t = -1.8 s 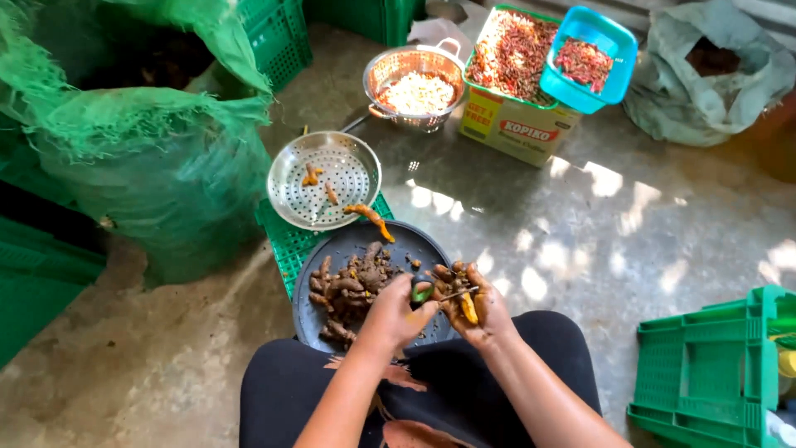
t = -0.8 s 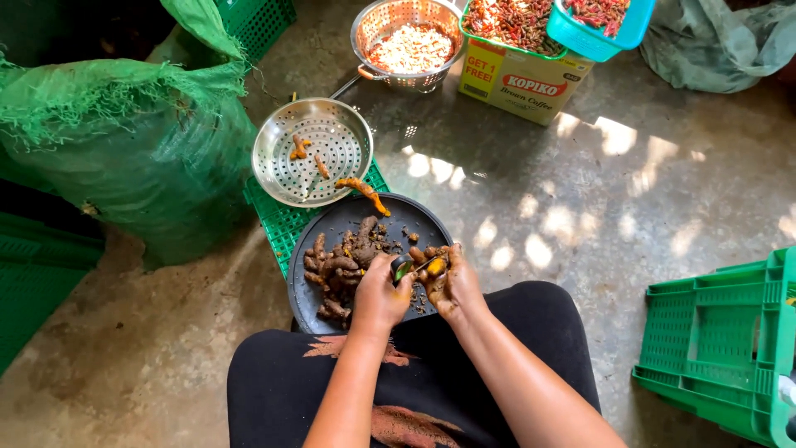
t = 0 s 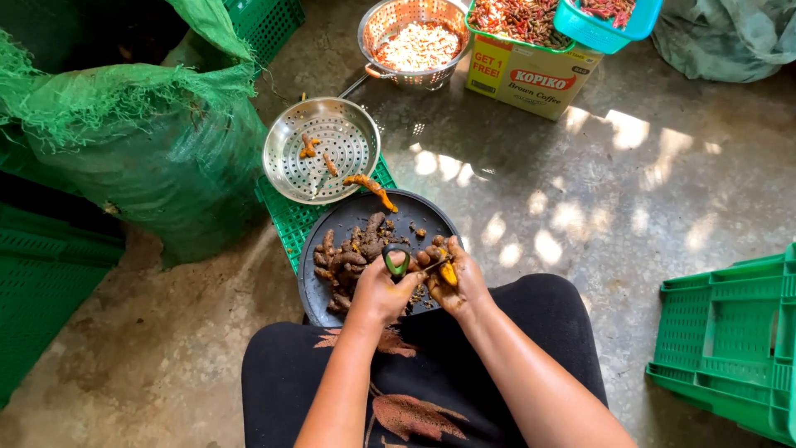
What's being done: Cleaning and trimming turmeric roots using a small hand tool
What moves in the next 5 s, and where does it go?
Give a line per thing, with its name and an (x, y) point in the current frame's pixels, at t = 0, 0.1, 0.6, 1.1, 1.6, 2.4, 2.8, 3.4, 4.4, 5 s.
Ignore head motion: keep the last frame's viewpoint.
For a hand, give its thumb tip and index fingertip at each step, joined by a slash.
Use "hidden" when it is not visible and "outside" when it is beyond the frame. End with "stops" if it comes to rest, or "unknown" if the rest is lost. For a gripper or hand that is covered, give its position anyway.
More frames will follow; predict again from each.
green and black scissors: (399, 269) (398, 269) (395, 272) (391, 275) (387, 264) (375, 267) (380, 260) (373, 262) (373, 254) (391, 263)
short partly peeled turmeric root: (446, 270) (447, 271) (441, 271) (441, 274) (442, 273) (440, 276) (445, 275) (441, 284) (433, 287) (442, 287)
left hand: (422, 277)/(422, 274) (415, 274)/(417, 269) (408, 273)/(409, 271) (411, 281)/(406, 276) (409, 275)/(394, 267) (400, 276)/(384, 268) (399, 271)/(380, 259) (399, 278)/(383, 270) (385, 270)/(367, 247) (409, 283)/(387, 261)
right hand: (454, 236)/(437, 240) (457, 236)/(441, 242) (452, 237)/(438, 246) (449, 239)/(433, 234) (445, 243)/(431, 243) (442, 244)/(430, 240) (441, 248)/(432, 245) (441, 247)/(429, 240) (434, 252)/(419, 244) (438, 257)/(430, 256)

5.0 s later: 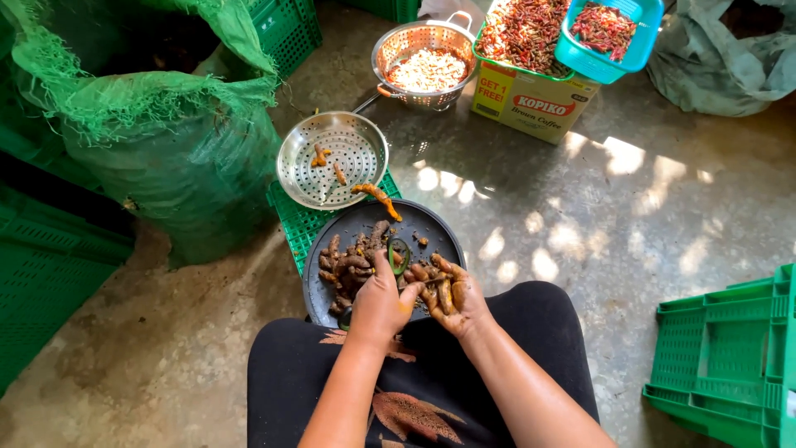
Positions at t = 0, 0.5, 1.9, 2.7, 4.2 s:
right hand: (443, 264)/(436, 262) (448, 257)/(428, 251) (451, 250)/(421, 255) (441, 265)/(425, 269) (461, 262)/(430, 266)

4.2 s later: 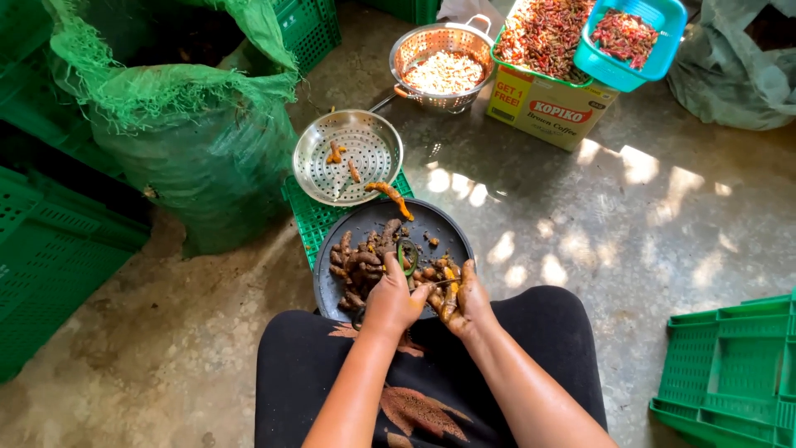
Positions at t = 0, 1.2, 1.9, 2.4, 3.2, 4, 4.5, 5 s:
green and black scissors: (408, 268) (406, 261) (423, 264) (430, 263) (413, 255) (403, 270) (396, 265) (383, 267)
left hand: (426, 287)/(405, 268) (419, 279)/(401, 261) (434, 284)/(408, 257) (436, 282)/(418, 257) (428, 276)/(406, 255) (420, 295)/(401, 274) (411, 279)/(393, 264) (405, 282)/(385, 265)
right hand: (471, 262)/(440, 264) (455, 257)/(438, 263) (452, 266)/(437, 274) (448, 268)/(439, 273) (445, 266)/(439, 267) (454, 258)/(445, 257) (442, 271)/(430, 274) (441, 268)/(431, 257)

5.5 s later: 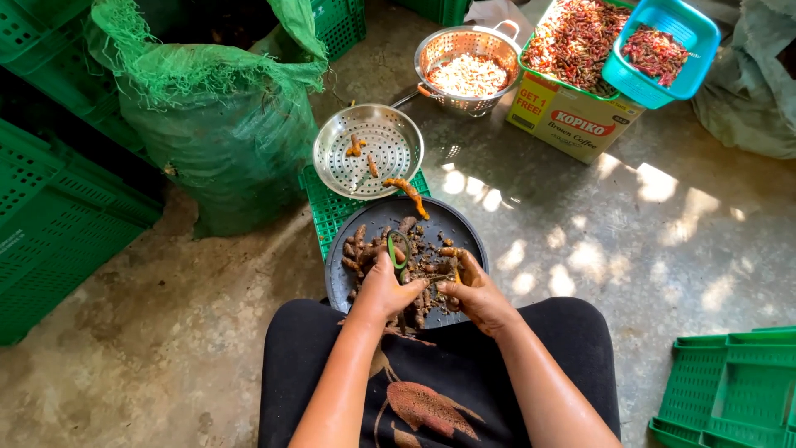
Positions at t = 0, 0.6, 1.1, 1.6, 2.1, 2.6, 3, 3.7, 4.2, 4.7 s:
green and black scissors: (398, 263) (416, 258) (419, 258) (408, 258) (414, 260) (416, 259) (411, 258) (398, 265) stops
left hand: (418, 282)/(398, 261) (431, 274)/(416, 255) (433, 273)/(419, 253) (428, 273)/(410, 254) (430, 276)/(415, 258) (431, 275)/(414, 257) (424, 277)/(403, 257) (415, 288)/(397, 267) (420, 285)/(404, 265) (426, 281)/(405, 262)
right hand: (438, 285)/(443, 249) (441, 274)/(449, 264) (440, 274)/(446, 269) (437, 274)/(447, 270) (436, 277)/(447, 265) (436, 286)/(445, 270) (430, 295)/(437, 279) (461, 256)/(445, 259) (463, 259)/(450, 260) (461, 260)/(452, 266)

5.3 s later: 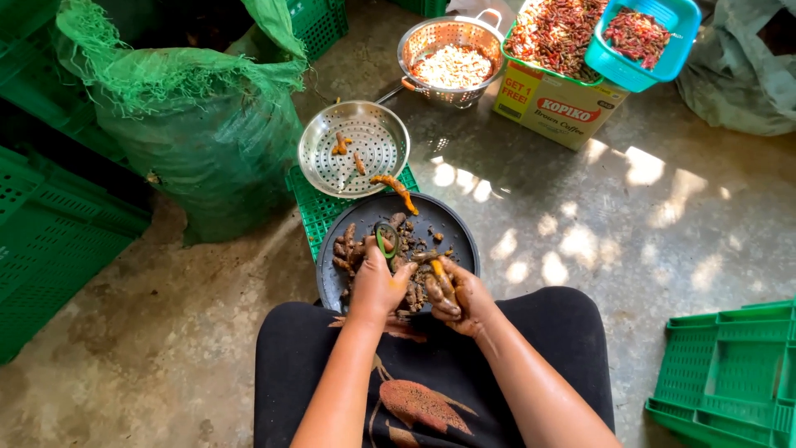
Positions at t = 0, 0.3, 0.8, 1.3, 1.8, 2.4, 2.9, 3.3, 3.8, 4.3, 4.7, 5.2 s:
green and black scissors: (388, 251) (378, 259) (404, 259) (404, 258) (384, 260) (390, 262) (395, 260) (395, 262) (392, 262) (395, 268) (406, 272) (304, 255)
short partly peeled turmeric root: (443, 280) (440, 280) (449, 269) (455, 265) (443, 262) (441, 268) (449, 267) (453, 273) (450, 273) (444, 276) (457, 282) (471, 280)
left hand: (412, 268)/(390, 253) (407, 271)/(385, 256) (421, 270)/(403, 256) (426, 273)/(406, 257) (412, 270)/(388, 255) (411, 282)/(391, 262) (420, 279)/(398, 260) (422, 279)/(398, 261) (414, 276)/(393, 260) (411, 284)/(394, 264) (417, 285)/(403, 267) (320, 248)/(301, 247)
right hand: (444, 262)/(436, 280) (450, 254)/(432, 262) (426, 270)/(439, 268) (435, 262)/(441, 266) (430, 267)/(433, 256) (429, 275)/(430, 266) (431, 271)/(436, 275) (433, 272)/(439, 285) (429, 271)/(438, 285) (428, 283)/(432, 258) (432, 279)/(438, 270) (457, 255)/(461, 259)

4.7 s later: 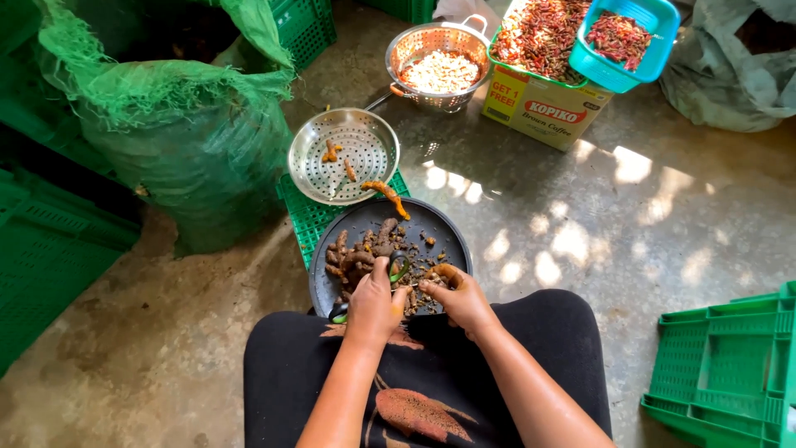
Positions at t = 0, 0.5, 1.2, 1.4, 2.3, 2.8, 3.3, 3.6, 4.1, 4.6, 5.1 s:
green and black scissors: (396, 276) (292, 263) (288, 265) (269, 267) (249, 258) (271, 268) (386, 283) (412, 276) (423, 267) (411, 261) (418, 281)
short partly peeled turmeric root: (448, 284) (462, 282) (365, 148) stops
long curved peeled turmeric root: (388, 193) (388, 193) (389, 195) (396, 193) (361, 170) stops
unpeeled brown turmeric root: hidden hidden hidden hidden (358, 265) (376, 269) (456, 294) (458, 278) (452, 285) (448, 288) (464, 279)
left hand: (406, 289)/(392, 272) (308, 255)/(289, 254) (299, 260)/(285, 255) (282, 256)/(270, 253) (254, 245)/(244, 246) (286, 259)/(271, 256) (406, 297)/(394, 284) (429, 291)/(415, 280) (432, 287)/(417, 265) (428, 280)/(410, 263) (437, 299)/(418, 280)
right hand: (421, 282)/(427, 272) (446, 257)/(450, 260) (399, 204)/(406, 194) (401, 214)/(398, 205) (356, 291)/(359, 283) (382, 278)/(370, 259) (460, 280)/(460, 282) (482, 257)/(456, 257) (483, 273)/(450, 266) (482, 276)/(450, 270) (467, 265)/(463, 264)

